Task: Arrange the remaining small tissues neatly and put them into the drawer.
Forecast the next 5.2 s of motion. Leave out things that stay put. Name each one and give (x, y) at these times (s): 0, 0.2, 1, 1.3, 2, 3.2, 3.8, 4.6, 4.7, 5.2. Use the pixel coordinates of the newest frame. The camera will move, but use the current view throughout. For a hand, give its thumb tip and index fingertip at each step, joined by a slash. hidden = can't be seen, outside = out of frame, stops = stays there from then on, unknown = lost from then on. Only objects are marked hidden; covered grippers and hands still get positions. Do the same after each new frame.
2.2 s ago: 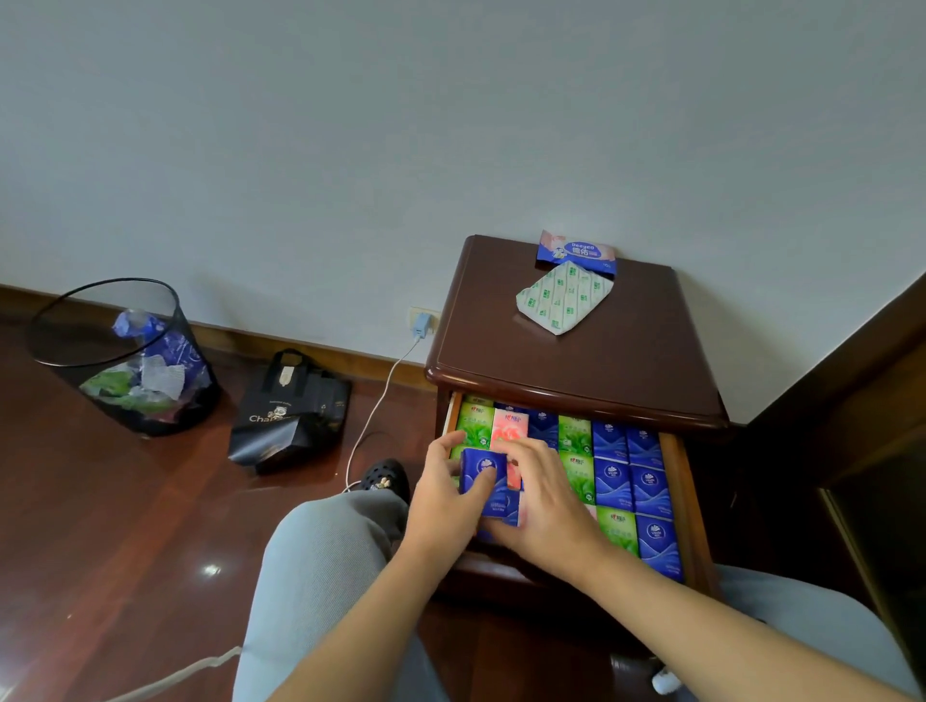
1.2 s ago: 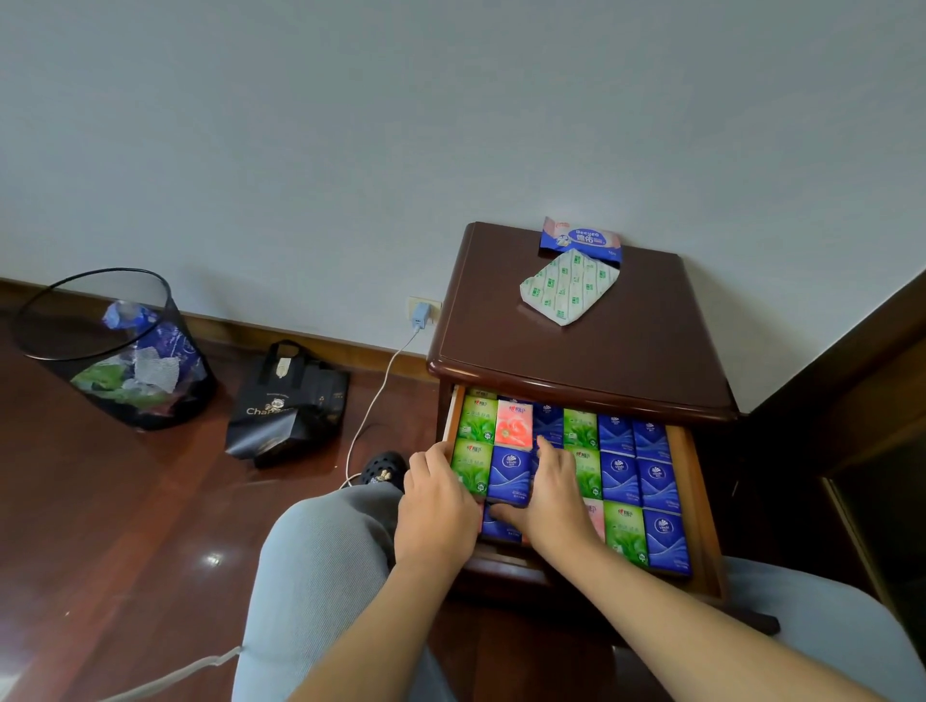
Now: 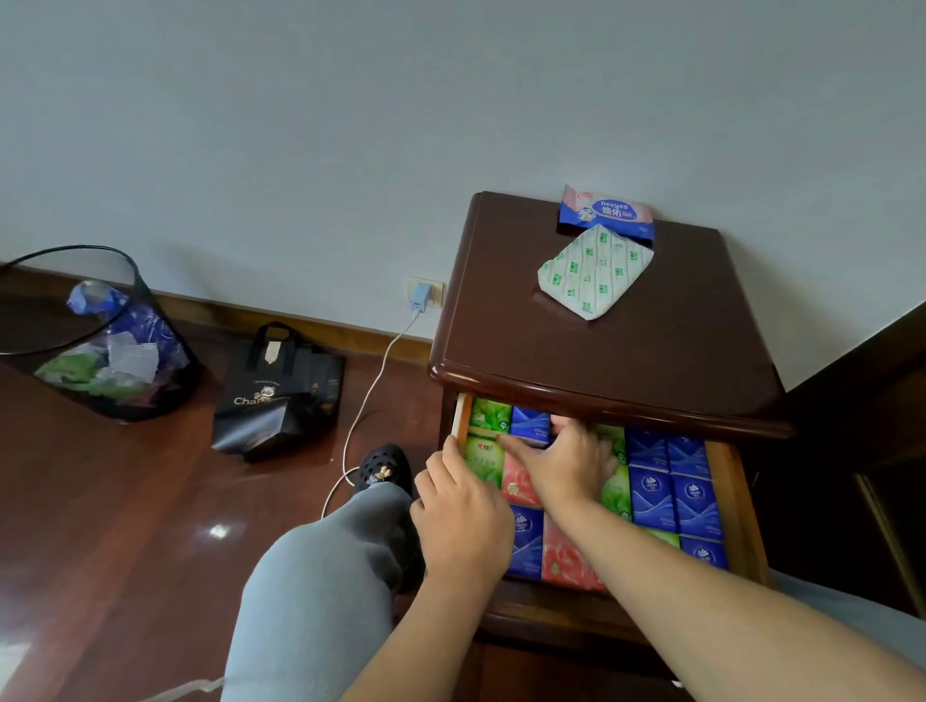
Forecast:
blue pocket tissue pack: (531, 423) (531, 423) (550, 427) stops
white tissue packet with green print: (595, 271) (595, 271) (595, 271) (596, 269) (632, 431) (627, 445) (629, 437) stops
left hand: (483, 476)/(449, 434) (485, 475)/(449, 434) (559, 372)/(535, 325) (556, 374)/(533, 327) (603, 471)/(599, 466) (589, 493)/(552, 441) (607, 476)/(561, 424) (625, 376)/(624, 384) (595, 366)/(581, 334) (579, 300)/(555, 263)
right hand: (496, 429)/(547, 430) (497, 432)/(551, 428) (606, 362)/(628, 311) (575, 311)/(591, 277) (634, 498)/(613, 465) (674, 461)/(680, 451) (670, 459)/(698, 434) (683, 394)/(676, 392) (651, 377)/(651, 351) (595, 250)/(626, 214)

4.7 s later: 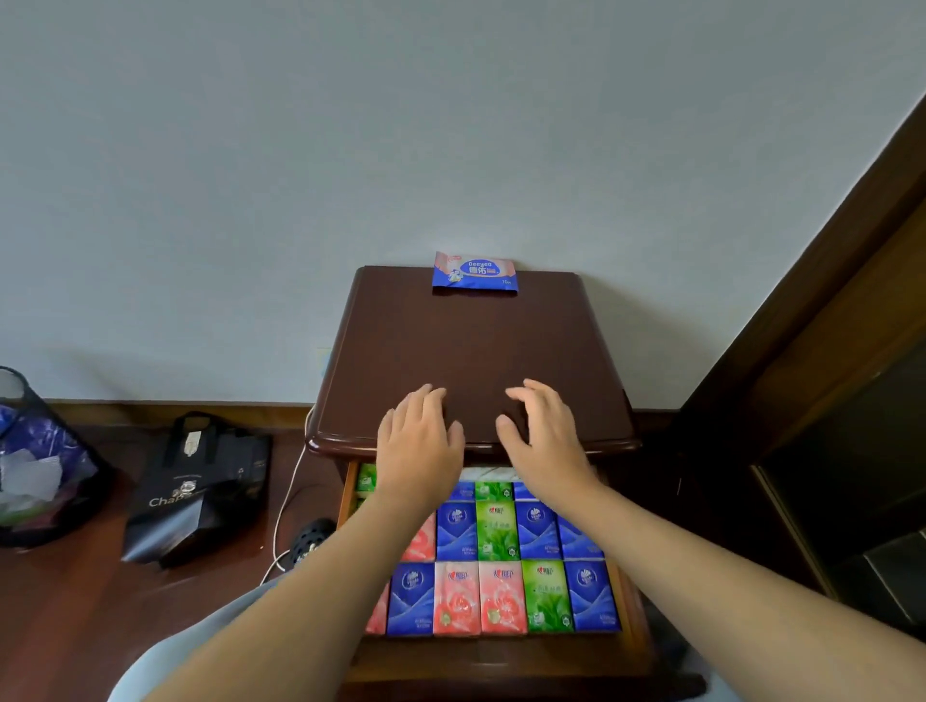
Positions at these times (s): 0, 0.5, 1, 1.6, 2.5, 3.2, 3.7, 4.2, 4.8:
blue and pink wet wipes pack: (476, 272) (476, 272) (474, 309) (487, 491) (529, 584) (518, 602) stops
wooden drawer full of pocket tissues: (482, 562) (482, 562) (482, 562) (482, 562) (482, 562) (480, 558) (480, 556) (484, 530) (479, 482)
left hand: (455, 417)/(444, 388) (447, 355)/(426, 325) (432, 357)/(416, 331) (474, 487)/(458, 485) (474, 576)/(464, 540) outside/(454, 679) (456, 695)/(453, 666) (464, 647)/(460, 623) (448, 582)/(454, 535)
right hand: (504, 418)/(506, 394) (464, 308)/(486, 272) (465, 339)/(476, 311) (531, 527)/(507, 492) (545, 595)/(555, 567) (545, 696)/(555, 668) (543, 694)/(547, 664) (545, 641)/(551, 614) (533, 547)/(542, 538)

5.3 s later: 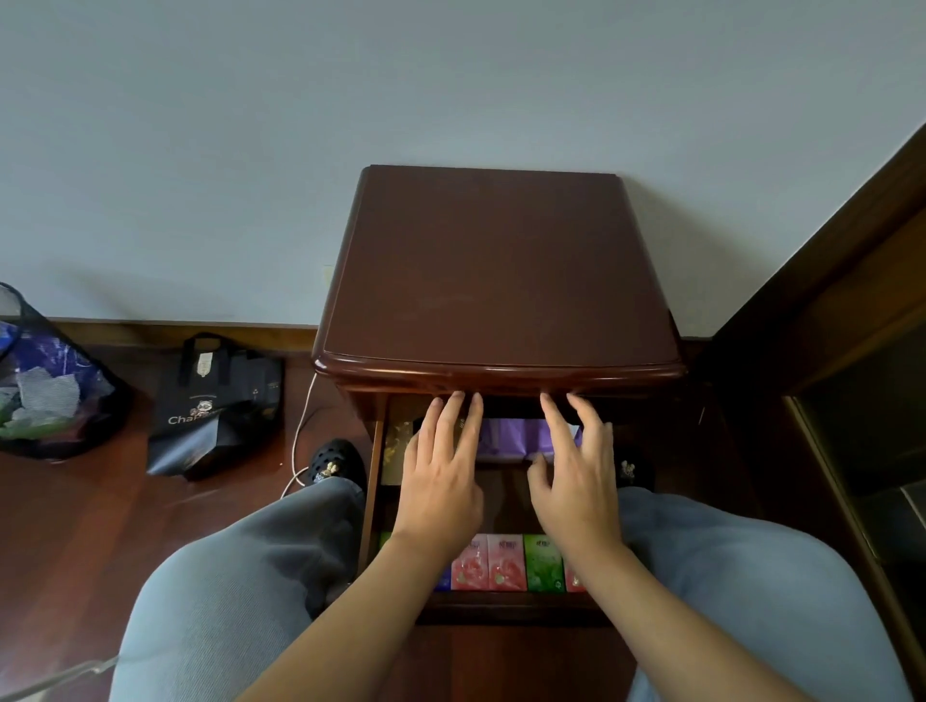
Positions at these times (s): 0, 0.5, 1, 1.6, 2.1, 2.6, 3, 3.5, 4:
wooden drawer with gold tissue box and purple packs: (499, 507) (499, 507) (491, 494) (490, 489) (492, 472) (491, 444) (492, 432) stops
left hand: (474, 473)/(471, 397) (471, 496)/(469, 426) (477, 637)/(474, 582) (449, 608)/(464, 568) (449, 589)/(464, 555) (454, 590)/(469, 538) (456, 548)/(463, 479) (446, 507)/(450, 438) (450, 495)/(451, 425)
right hand: (543, 459)/(552, 401) (541, 479)/(550, 440) (517, 638)/(529, 589) (550, 611)/(549, 583) (555, 583)/(554, 560) (552, 545)/(546, 540) (556, 547)/(546, 489) (536, 505)/(543, 444) (533, 491)/(538, 430)

